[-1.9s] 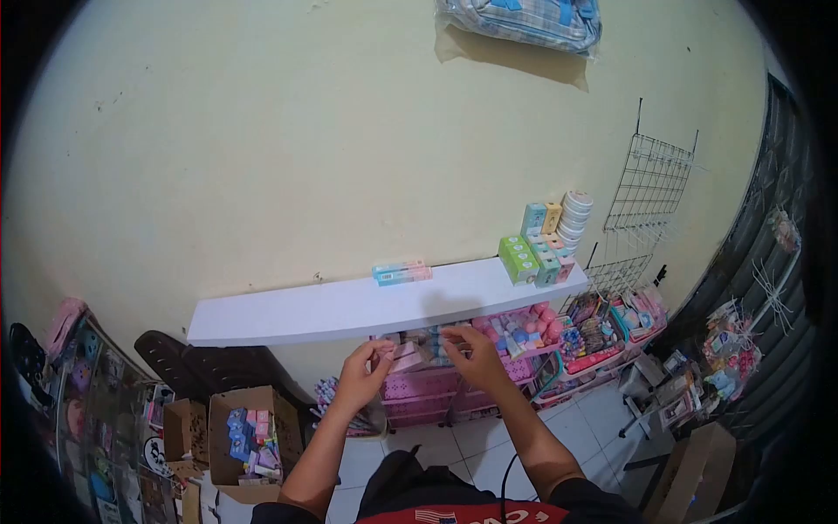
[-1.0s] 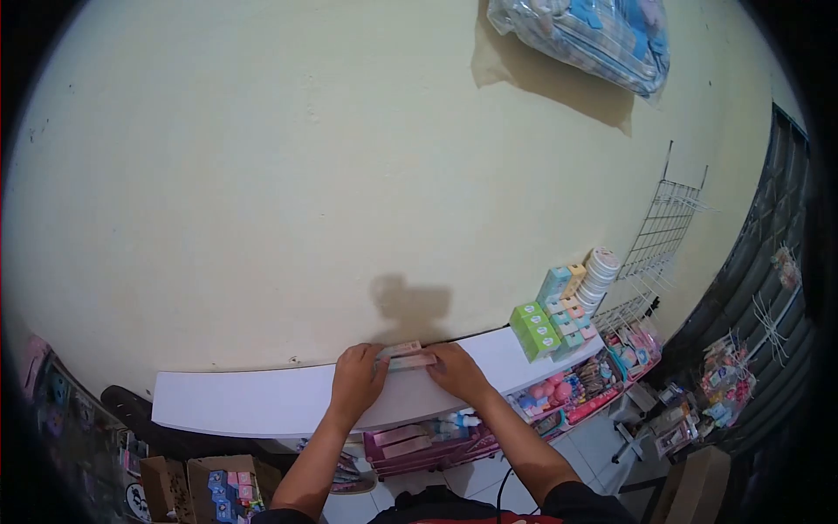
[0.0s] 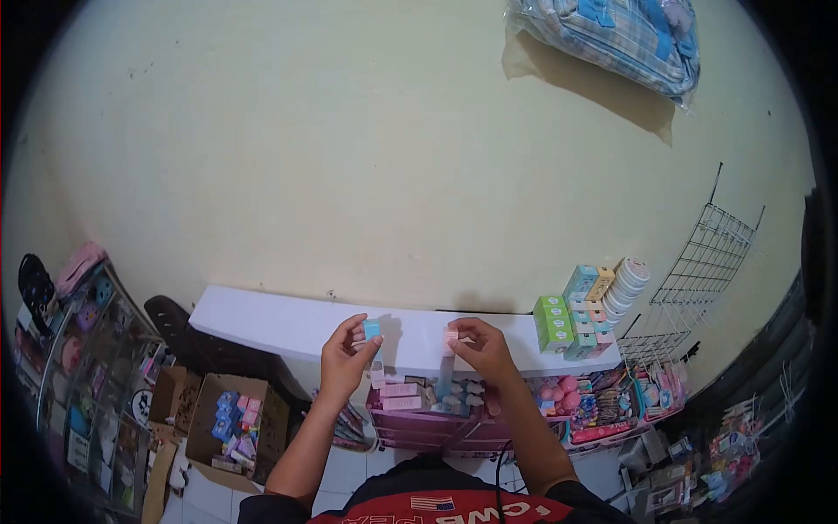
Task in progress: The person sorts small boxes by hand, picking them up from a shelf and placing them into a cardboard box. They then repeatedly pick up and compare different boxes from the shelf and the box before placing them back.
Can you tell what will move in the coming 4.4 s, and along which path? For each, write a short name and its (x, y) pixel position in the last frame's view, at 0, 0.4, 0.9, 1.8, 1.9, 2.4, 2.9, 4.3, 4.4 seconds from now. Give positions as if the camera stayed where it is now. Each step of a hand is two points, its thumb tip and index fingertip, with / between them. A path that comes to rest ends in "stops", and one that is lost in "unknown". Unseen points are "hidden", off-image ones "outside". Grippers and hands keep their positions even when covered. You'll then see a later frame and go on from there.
slim blue and pink box: (375, 346) (364, 412) (284, 448) (193, 430) (205, 439) hidden hidden hidden hidden
slim blue and pink box: (448, 359) (415, 409) (328, 438) (202, 430) (212, 438) (246, 456) hidden hidden hidden
left hand: (378, 340)/(366, 317) (363, 396)/(349, 374) (276, 438)/(259, 418) (192, 430)/(187, 421) (205, 439)/(200, 431) (246, 469)/(244, 464) (253, 477)/(250, 473) (293, 429)/(299, 422) (318, 431)/(324, 424)
right hand: (452, 345)/(451, 325) (418, 387)/(413, 373) (321, 419)/(312, 403) (197, 419)/(195, 411) (208, 429)/(206, 422) (248, 458)/(246, 456) (264, 472)/(260, 470) (339, 435)/(339, 422) (366, 438)/(367, 425)

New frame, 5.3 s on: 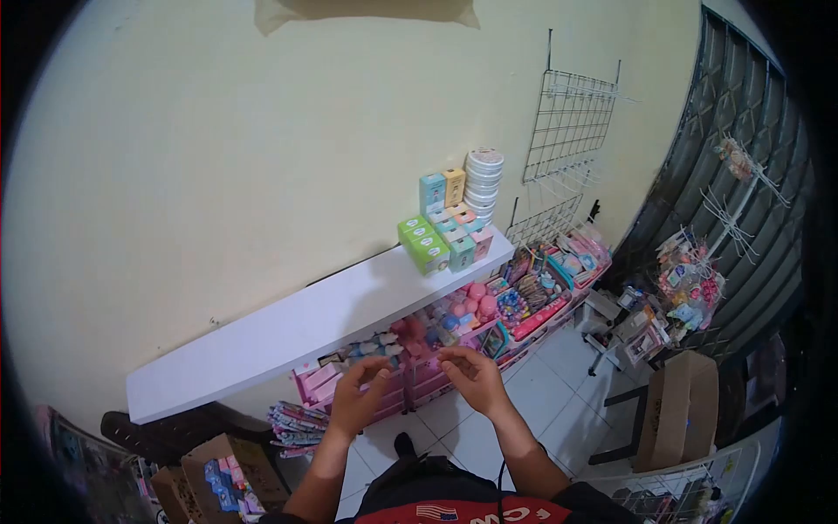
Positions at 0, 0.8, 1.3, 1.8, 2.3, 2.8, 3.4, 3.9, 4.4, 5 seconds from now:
green and white square box: (419, 238) (419, 233) (413, 237) (410, 238) (406, 245) (396, 252) (326, 342) (269, 472) outside outside
green and white square box: (433, 257) hidden hidden hidden (422, 277) (421, 265) (385, 316) (308, 435) (246, 513) (237, 491)
left hand: (386, 375)/(385, 363) (401, 250)/(417, 230) (406, 257)/(411, 234) (409, 258)/(410, 228) (407, 263)/(400, 228) (394, 270)/(387, 240) (318, 349)/(292, 336) (261, 481)/(248, 470) outside outside
right hand: (445, 367)/(442, 351) (433, 267)/(428, 246) (428, 264)/(420, 251) (431, 265)/(424, 255) (437, 279)/(418, 262) (433, 276)/(422, 269) (391, 309)/(373, 294) (306, 429)/(289, 423) (242, 511)/(230, 500) (228, 486)/(224, 482)

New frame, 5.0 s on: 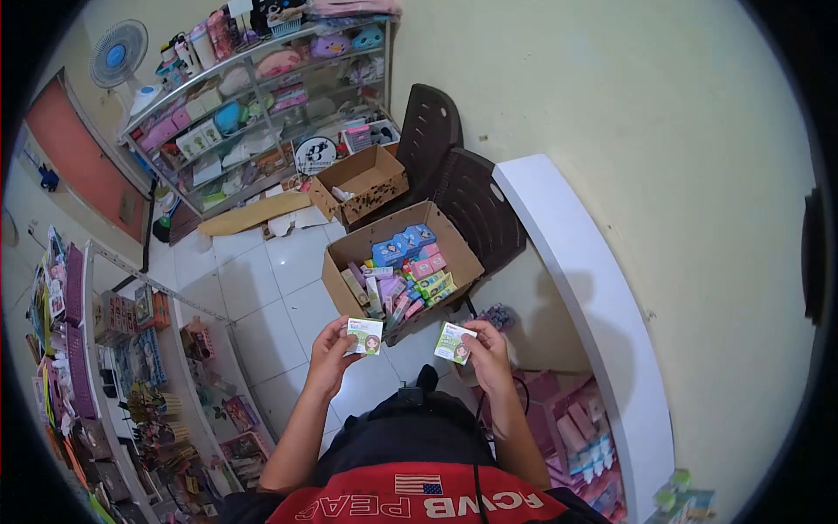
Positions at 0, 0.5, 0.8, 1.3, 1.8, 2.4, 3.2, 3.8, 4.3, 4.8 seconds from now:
green and white square box: (364, 337) (400, 275) (413, 272) (425, 270) stops
green and white square box: (456, 343) (443, 284) (435, 277) (434, 293) (433, 272) stops
left hand: (352, 336)/(350, 318) (393, 279)/(390, 272) (412, 278)/(407, 271) (424, 281)/(422, 269) (416, 291)/(415, 281) (444, 300)/(451, 291) (527, 489)/(547, 479) outside/(603, 520) (653, 511)/(664, 503) (655, 509)/(676, 492)
right hand: (464, 335)/(465, 326) (447, 280)/(448, 274) (436, 274)/(439, 269) (434, 295)/(437, 291) (438, 273)/(441, 268) (485, 332)/(488, 327) outside/(542, 523) outside outside (688, 500)/(698, 492)

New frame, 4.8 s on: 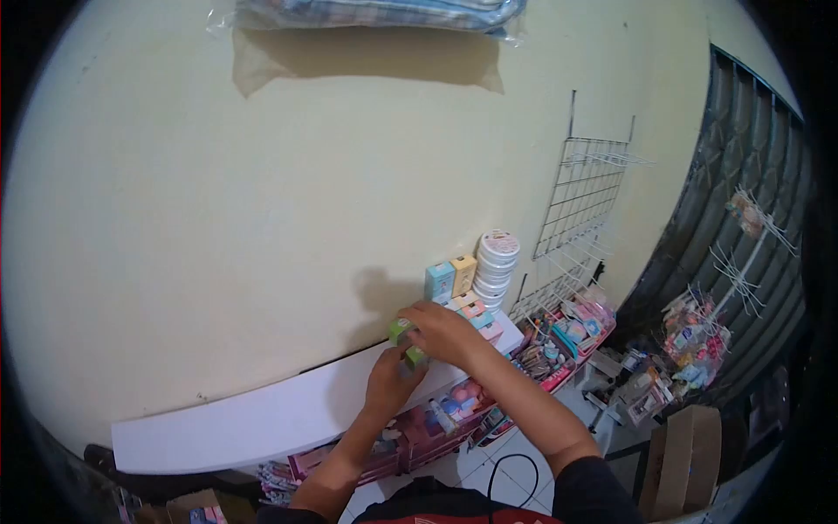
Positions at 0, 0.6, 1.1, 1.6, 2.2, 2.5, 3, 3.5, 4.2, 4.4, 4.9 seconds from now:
green and white square box: (412, 359) (373, 362) (344, 410) (301, 523) outside hidden outside outside outside outside outside
green and white square box: (401, 330) (394, 332) (388, 375) (366, 476) outside outside outside (206, 521) (208, 520) outside outside
left hand: (426, 371)/(409, 342) (373, 374)/(361, 358) (334, 413)/(320, 401) outside/(278, 522) unknown
right hand: (413, 333)/(404, 317) (407, 329)/(401, 325) (401, 382)/(387, 363) (359, 476)/(349, 463) outside outside outside (197, 517)/(191, 518) (206, 519)/(201, 520) outside outside

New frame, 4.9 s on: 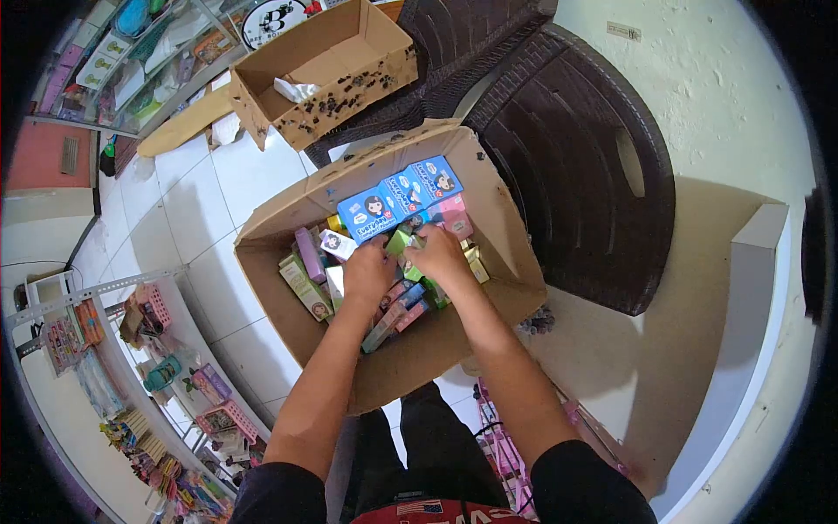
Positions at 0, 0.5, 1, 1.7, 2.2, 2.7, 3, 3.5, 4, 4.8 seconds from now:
left hand: (392, 257)/(385, 242) (392, 254)/(381, 240) (389, 356)/(387, 327) outside outside outside outside outside outside outside
right hand: (408, 249)/(421, 236) (423, 248)/(432, 239) (472, 341)/(473, 322) outside outside outside outside outside outside outside

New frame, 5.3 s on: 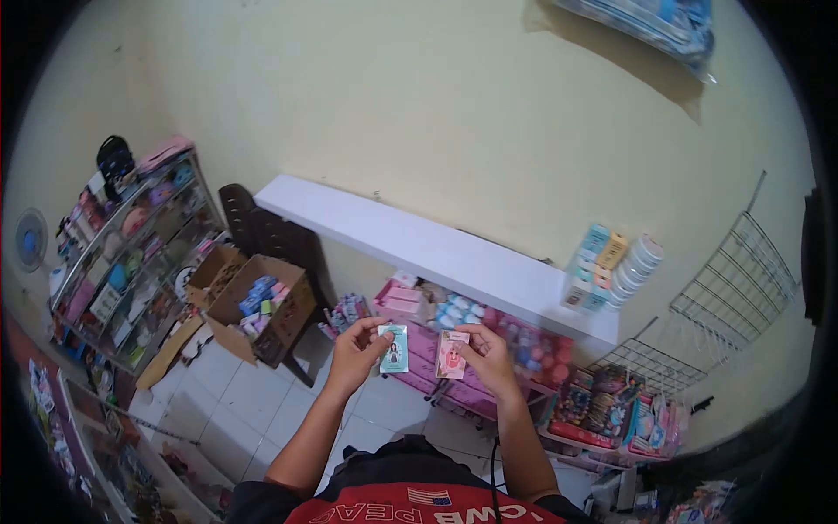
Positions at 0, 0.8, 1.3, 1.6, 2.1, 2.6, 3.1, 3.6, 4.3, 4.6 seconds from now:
mint green illustrated box: (393, 348) (223, 335) (208, 303) (214, 294) (237, 311) (255, 324) (256, 324) (255, 321) (276, 313) (270, 311)
pink illustrated box: (452, 355) (290, 325) (268, 286) (259, 282) (261, 304) (265, 320) (263, 320) (265, 322) (288, 322) (281, 319)
left hand: (389, 337)/(385, 322) (211, 324)/(210, 317) (198, 293)/(196, 290) (206, 286)/(203, 285) (231, 303)/(230, 302) (255, 316)/(251, 316) (256, 316)/(252, 316) (255, 316)/(250, 315) (272, 309)/(272, 301) (267, 307)/(266, 303)
right hand: (456, 345)/(456, 328) (278, 311)/(277, 299) (257, 270)/(257, 263) (249, 268)/(248, 262) (253, 291)/(254, 287) (255, 311)/(260, 310) (257, 310)/(260, 307) (261, 315)/(266, 307) (280, 312)/(283, 309) (278, 303)/(282, 300)

